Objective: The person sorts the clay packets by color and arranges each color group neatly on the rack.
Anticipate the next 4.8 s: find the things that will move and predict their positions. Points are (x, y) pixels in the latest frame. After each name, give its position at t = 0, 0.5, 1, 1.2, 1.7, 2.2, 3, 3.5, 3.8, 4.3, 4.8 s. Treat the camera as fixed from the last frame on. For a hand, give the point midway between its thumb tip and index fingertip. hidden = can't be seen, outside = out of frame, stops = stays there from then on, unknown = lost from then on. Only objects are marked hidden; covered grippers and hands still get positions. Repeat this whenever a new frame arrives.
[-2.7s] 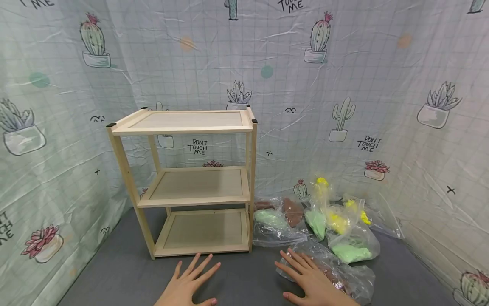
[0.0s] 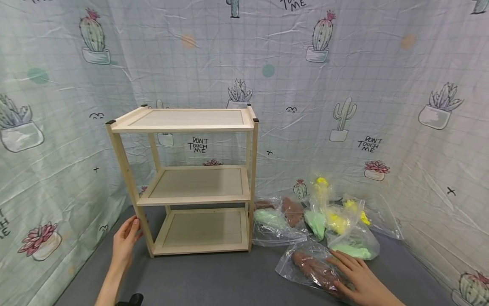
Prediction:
brown clay in clear bag: (318, 271) (318, 271) (318, 272) (318, 273) (318, 271) (321, 270) (338, 258) (348, 241) (342, 231) (332, 192) (316, 151)
right hand: (328, 272) (322, 279) (320, 283) (320, 284) (323, 281) (328, 279) (349, 264) (362, 247) (358, 236) (351, 201) (335, 158)

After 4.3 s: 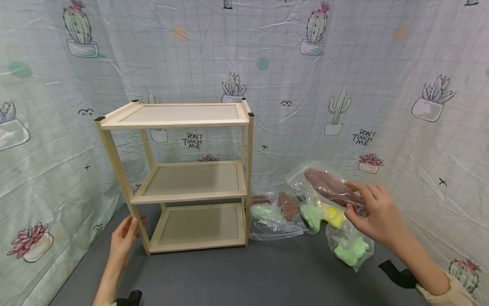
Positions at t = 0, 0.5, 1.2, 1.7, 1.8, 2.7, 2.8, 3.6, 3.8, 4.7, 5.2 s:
brown clay in clear bag: (332, 188) (316, 146) (255, 93) (227, 95) (226, 99) (226, 108) (226, 108) (212, 108) (207, 108) (157, 107) (147, 107)
right hand: (347, 195) (332, 153) (268, 106) (228, 102) (226, 105) (238, 125) (242, 123) (217, 119) (210, 120) (153, 125) (138, 127)

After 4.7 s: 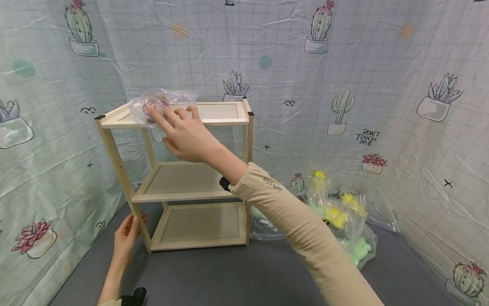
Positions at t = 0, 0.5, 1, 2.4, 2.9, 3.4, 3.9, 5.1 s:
brown clay in clear bag: (158, 106) (148, 106) stops
right hand: (154, 124) (139, 126) (149, 136) (268, 192) (317, 209) (350, 226) (358, 243) (350, 256)

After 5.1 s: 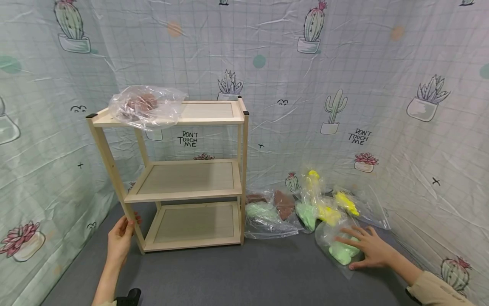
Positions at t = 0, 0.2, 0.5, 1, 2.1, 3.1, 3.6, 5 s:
green clay in clear bag: (343, 249) (342, 250) (341, 253) (338, 255) (333, 237) (303, 221) (277, 214) (204, 185)
right hand: (341, 253) (338, 254) (336, 256) (336, 257) (333, 236) (305, 223) (279, 216) (204, 186)

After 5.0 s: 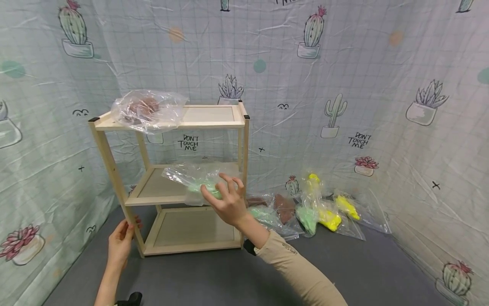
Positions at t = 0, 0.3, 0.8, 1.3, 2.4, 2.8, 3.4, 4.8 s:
green clay in clear bag: (205, 188) (202, 189) (202, 189) (202, 186) (162, 180) (158, 178) stops
right hand: (204, 189) (202, 194) (217, 202) (207, 198) (156, 205) (149, 205) (161, 211) (308, 215)

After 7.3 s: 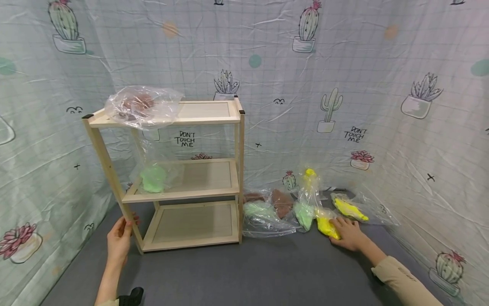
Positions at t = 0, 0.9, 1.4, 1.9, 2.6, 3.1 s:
yellow clay in clear bag: (328, 226) (334, 226) (340, 221) (344, 222) (310, 231) (271, 239)
right hand: (328, 231) (336, 230) (344, 227) (349, 231) (314, 237) (277, 247)

